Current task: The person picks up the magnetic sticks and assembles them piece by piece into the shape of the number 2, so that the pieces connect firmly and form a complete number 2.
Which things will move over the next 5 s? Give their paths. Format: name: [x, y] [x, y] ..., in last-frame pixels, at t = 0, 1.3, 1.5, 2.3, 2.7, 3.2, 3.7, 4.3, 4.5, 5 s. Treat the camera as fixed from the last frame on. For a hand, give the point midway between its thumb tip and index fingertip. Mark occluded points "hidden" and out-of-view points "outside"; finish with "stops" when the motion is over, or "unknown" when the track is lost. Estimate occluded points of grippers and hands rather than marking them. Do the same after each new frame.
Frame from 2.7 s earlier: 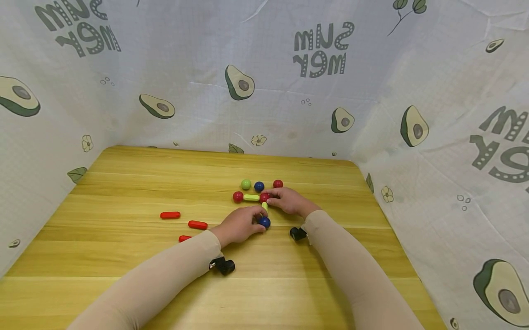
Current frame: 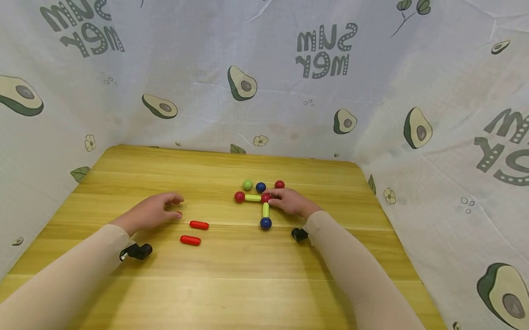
red magnetic stick: hidden [171, 215] [171, 215] [171, 214] [174, 209] [191, 209] [211, 210] [227, 215] [232, 217] [240, 220]
left hand: [191, 209] [179, 217] [179, 217] [178, 217] [182, 213] [198, 211] [218, 213] [235, 217] [239, 220] [249, 223]

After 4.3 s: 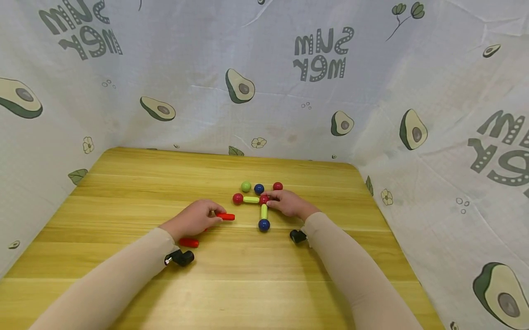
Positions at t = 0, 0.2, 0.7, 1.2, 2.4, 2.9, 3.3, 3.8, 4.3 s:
red magnetic stick: [226, 216] [231, 218] [239, 222] [247, 223] stops
left hand: [233, 219] [238, 221] [247, 224] [255, 226] stops

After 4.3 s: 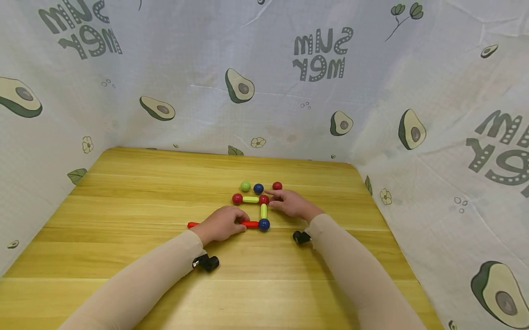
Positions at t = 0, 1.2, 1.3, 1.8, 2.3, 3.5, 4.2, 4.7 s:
green magnetic ball: [246, 186] [246, 186] [246, 186] [246, 186] [246, 186] [245, 183] [227, 201] [222, 212]
left hand: [257, 227] [243, 187] [245, 187] [254, 183] [260, 186] [257, 184] [239, 203] [234, 215]
right hand: [276, 198] [271, 225] stops

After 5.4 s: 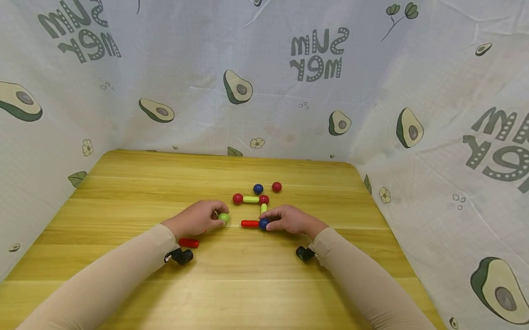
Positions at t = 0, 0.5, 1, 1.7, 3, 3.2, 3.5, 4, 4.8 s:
red magnetic stick: [250, 223] [250, 223] [250, 223] [250, 223] [245, 221] [242, 221] [240, 220] [237, 219] [233, 215]
green magnetic ball: [223, 218] [228, 222] [236, 223] [236, 223] [231, 221] [228, 222] [225, 222] [222, 219] [218, 215]
blue magnetic ball: [264, 224] [264, 224] [264, 224] [264, 223] [260, 221] [257, 221] [254, 220] [251, 218] [247, 214]
red magnetic ball: [238, 199] [238, 199] [238, 199] [238, 199] [235, 195] [232, 196] [228, 196] [226, 194] [222, 191]
red magnetic ball: [264, 200] [264, 200] [264, 200] [264, 200] [262, 198] [259, 197] [255, 197] [253, 195] [248, 191]
yellow-green magnetic stick: [251, 199] [251, 199] [251, 199] [251, 199] [249, 197] [246, 197] [242, 196] [239, 194] [235, 190]
yellow-green magnetic stick: [264, 209] [264, 209] [264, 209] [264, 209] [260, 207] [257, 207] [254, 206] [252, 203] [247, 199]
left hand: [236, 221] [241, 224] [248, 225] [248, 226] [211, 221] [212, 224] stops
right hand: [272, 225] [272, 226] [272, 225] [272, 225] [266, 224] [264, 224] [261, 222] [259, 219] [254, 215]

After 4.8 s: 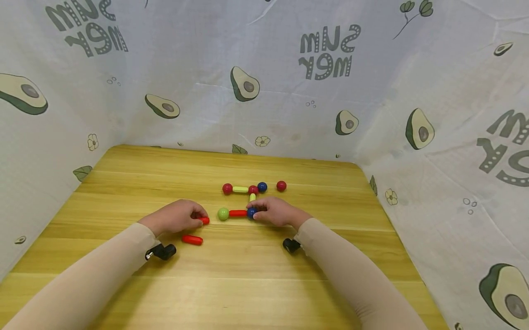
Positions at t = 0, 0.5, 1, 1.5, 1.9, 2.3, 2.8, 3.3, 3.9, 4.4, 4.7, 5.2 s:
red magnetic stick: [238, 214] [235, 209] [235, 204] stops
red magnetic stick: [203, 221] [205, 218] [210, 218] [214, 217] [216, 217] stops
green magnetic ball: [223, 214] [221, 209] [220, 204] stops
left hand: [214, 225] [217, 221] [221, 217] [225, 215] stops

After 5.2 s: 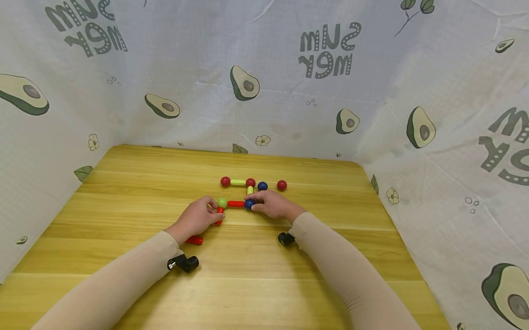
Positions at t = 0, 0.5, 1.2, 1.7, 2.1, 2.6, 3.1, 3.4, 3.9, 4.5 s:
blue magnetic ball: [263, 186] [263, 186] [263, 186] [263, 186] [263, 186] [262, 187] [267, 201] [255, 220] [227, 229] [221, 229]
right hand: [256, 205] [257, 205] [257, 205] [258, 203] [273, 185] [272, 187] [275, 203] [263, 223] [236, 233] [230, 233]

